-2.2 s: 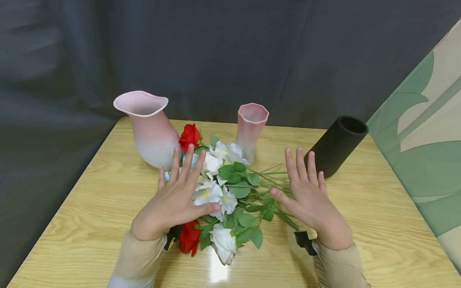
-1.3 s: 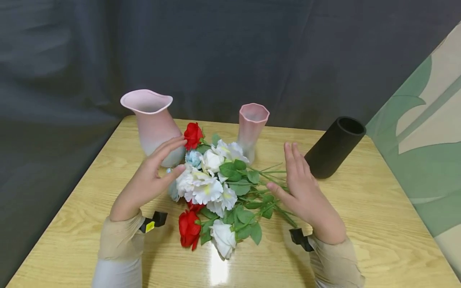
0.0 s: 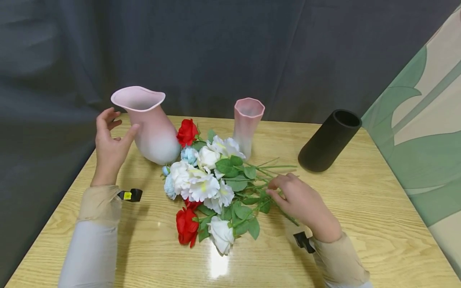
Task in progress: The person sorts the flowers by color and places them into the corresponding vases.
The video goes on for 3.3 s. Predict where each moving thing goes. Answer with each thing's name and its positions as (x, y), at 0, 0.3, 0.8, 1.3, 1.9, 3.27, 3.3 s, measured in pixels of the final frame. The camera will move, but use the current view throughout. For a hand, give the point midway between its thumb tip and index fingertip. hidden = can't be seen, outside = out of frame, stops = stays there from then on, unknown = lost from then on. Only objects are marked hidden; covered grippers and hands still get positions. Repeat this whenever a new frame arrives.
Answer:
white rose: (221, 234) (221, 234) (221, 233) (223, 236) (221, 234) (214, 217) (214, 216)
left hand: (132, 115) (137, 114) (143, 115) (145, 116) stops
right hand: (272, 192) (276, 199) (276, 201) (281, 199) (282, 201) (277, 190) (277, 190)

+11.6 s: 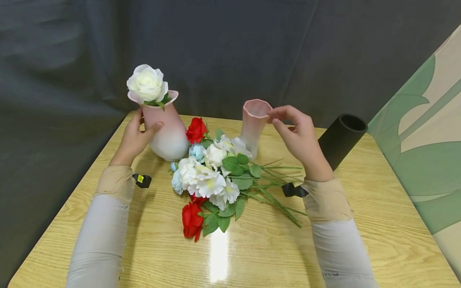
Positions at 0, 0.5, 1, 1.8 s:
right hand: (276, 117) (285, 134) (277, 164) (276, 177)

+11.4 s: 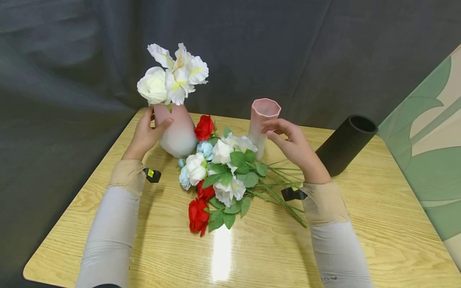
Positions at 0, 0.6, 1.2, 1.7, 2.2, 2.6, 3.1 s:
white rose: (223, 151) (223, 151) (222, 151) (224, 147) (226, 142) (230, 141) (236, 137)

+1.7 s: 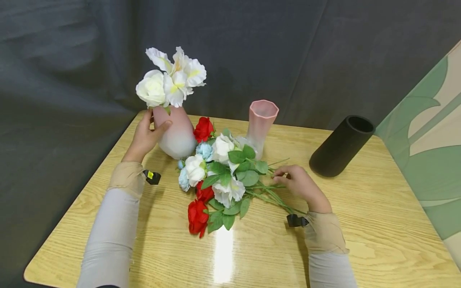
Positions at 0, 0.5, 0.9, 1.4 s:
white rose: (223, 148) (225, 144) (229, 142) (235, 138)
right hand: (279, 178) (278, 174) (278, 171) (280, 164)

